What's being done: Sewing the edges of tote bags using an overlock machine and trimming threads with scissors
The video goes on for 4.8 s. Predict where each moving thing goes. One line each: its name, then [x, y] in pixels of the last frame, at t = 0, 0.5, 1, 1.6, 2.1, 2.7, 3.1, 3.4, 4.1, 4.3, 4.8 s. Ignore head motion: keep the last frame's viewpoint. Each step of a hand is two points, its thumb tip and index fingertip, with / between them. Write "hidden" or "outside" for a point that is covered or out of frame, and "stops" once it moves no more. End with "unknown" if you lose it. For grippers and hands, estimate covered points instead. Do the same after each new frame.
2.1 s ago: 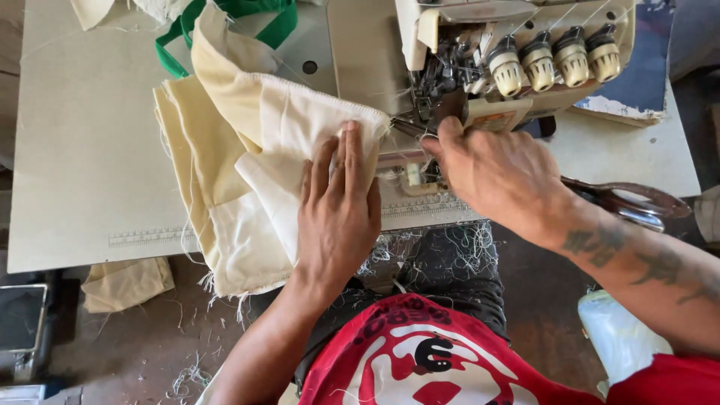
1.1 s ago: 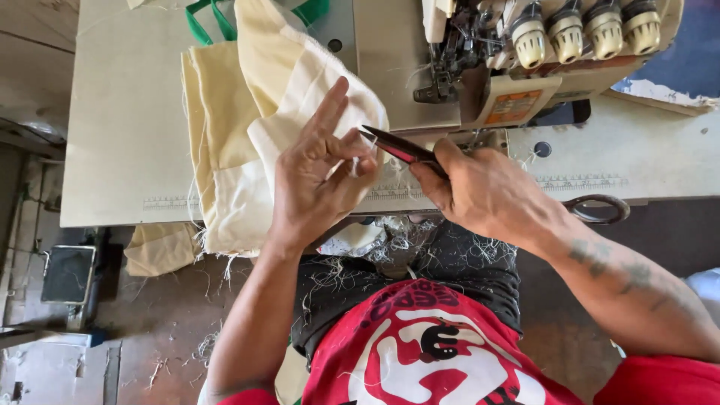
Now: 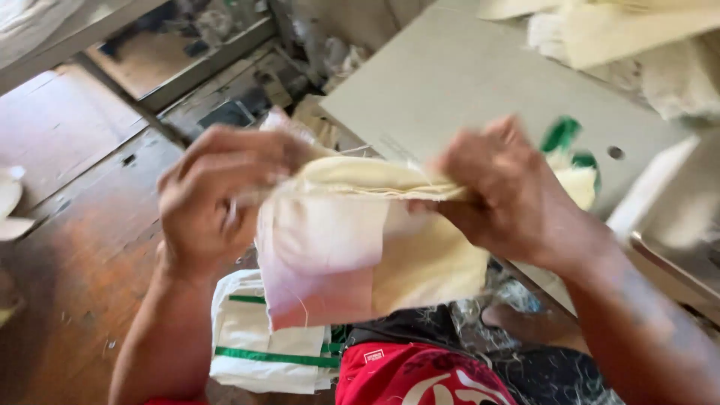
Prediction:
cream tote bag with green handles: [377, 231] [321, 205] [491, 243] [565, 241] [556, 235] [554, 241] [591, 247] [597, 254] [562, 240] [567, 237] [600, 222]
left hand: [272, 159]/[277, 168] [333, 65]/[361, 48] [653, 251]/[666, 238] outside/[716, 246] [709, 275]/outside [714, 286]/outside outside outside outside outside outside
right hand: [416, 195]/[448, 205] [401, 225]/[442, 243] [592, 319]/[584, 315] [649, 307]/outside [647, 322]/[651, 324] [648, 337]/[656, 342] [637, 344]/[632, 348] [689, 359]/[655, 350] [661, 332]/[656, 359] [677, 319]/[663, 335] [679, 309]/[671, 332]

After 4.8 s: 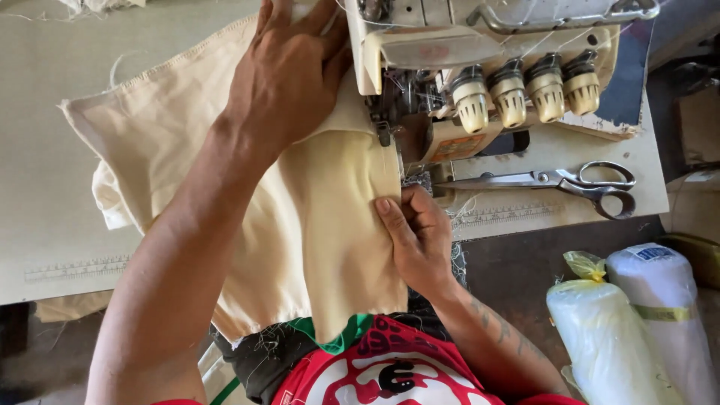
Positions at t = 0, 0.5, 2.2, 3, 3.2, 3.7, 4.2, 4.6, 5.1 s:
large metal scissors: [544, 178] [544, 178] [537, 184] [548, 215] [537, 192] [516, 171] stops
cream tote bag with green handles: [270, 180] [262, 169] [214, 116] [163, 219] [91, 247] [117, 230] outside outside [246, 234]
right hand: [381, 205]/[394, 224] [384, 212]/[395, 234] [476, 195]/[504, 168] [409, 190]/[421, 180] [475, 216]/[446, 192] [372, 230]/[364, 219] outside outside/[236, 377] [372, 225]/[398, 182]

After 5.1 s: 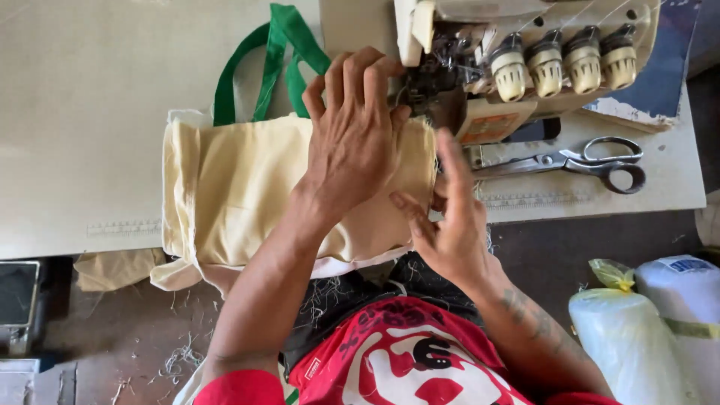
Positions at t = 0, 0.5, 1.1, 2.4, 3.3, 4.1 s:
cream tote bag with green handles: [287, 197] [292, 179] [301, 181] [267, 137] [290, 110] [276, 94]
left hand: [396, 111]/[395, 76] [403, 153]/[410, 122] [401, 129]/[411, 100] [166, 118]/[77, 75] [390, 111]/[400, 109] [366, 133]/[407, 130]
right hand: [401, 197]/[429, 153] [412, 199]/[440, 146] [417, 220]/[421, 230] [417, 219]/[422, 234] [417, 189]/[415, 197] [426, 153]/[415, 170]

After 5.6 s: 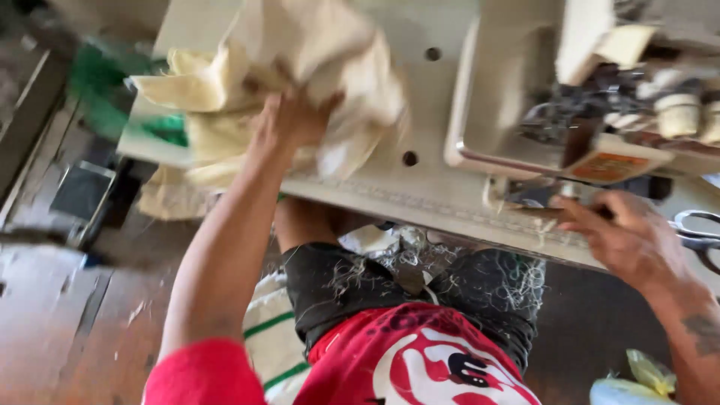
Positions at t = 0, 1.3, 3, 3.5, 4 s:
large metal scissors: [647, 227] [585, 239] hidden hidden hidden
cream tote bag with green handles: [287, 90] [317, 113] [316, 145] [328, 341] [258, 266]
right hand: [593, 235]/[561, 200] [278, 201]/[270, 198] [433, 59]/[428, 48] unknown

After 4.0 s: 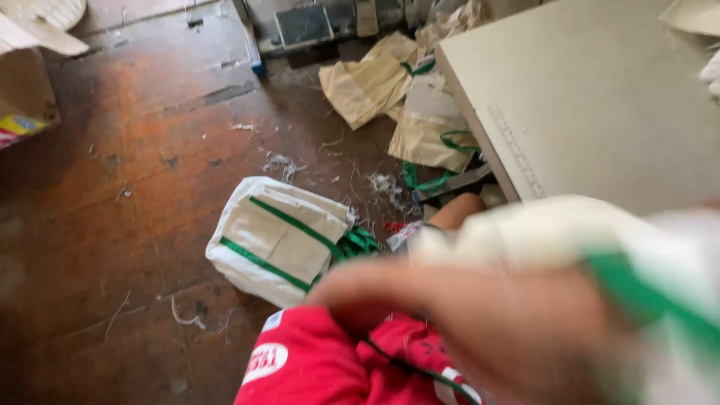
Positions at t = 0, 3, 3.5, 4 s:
cream tote bag with green handles: [585, 253] [263, 238] [280, 234] [280, 234]
cream tote bag with green handles: [433, 126] [433, 126] [427, 117] [416, 92]
left hand: [498, 221]/[535, 141] [350, 196]/[349, 192] [416, 151]/[406, 144] [418, 124]/[414, 117]

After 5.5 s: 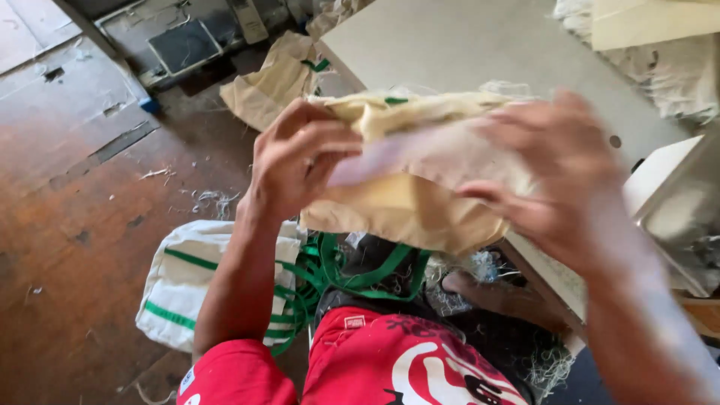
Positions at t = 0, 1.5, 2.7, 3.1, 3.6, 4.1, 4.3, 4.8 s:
cream tote bag with green handles: [411, 174] [456, 134] [668, 204] [627, 199] [653, 198] [643, 196] [640, 195] [632, 186]
left hand: [355, 142]/[352, 137] [648, 29]/[647, 49] outside/[709, 253] outside [714, 247]/outside [710, 254]/outside [712, 251]/outside outside
right hand: [465, 196]/[482, 125] [509, 200]/[529, 224] [670, 287]/outside [659, 284]/outside [656, 294]/[667, 289] [651, 297]/[644, 320] [657, 296]/[645, 316] [665, 287]/[650, 302]

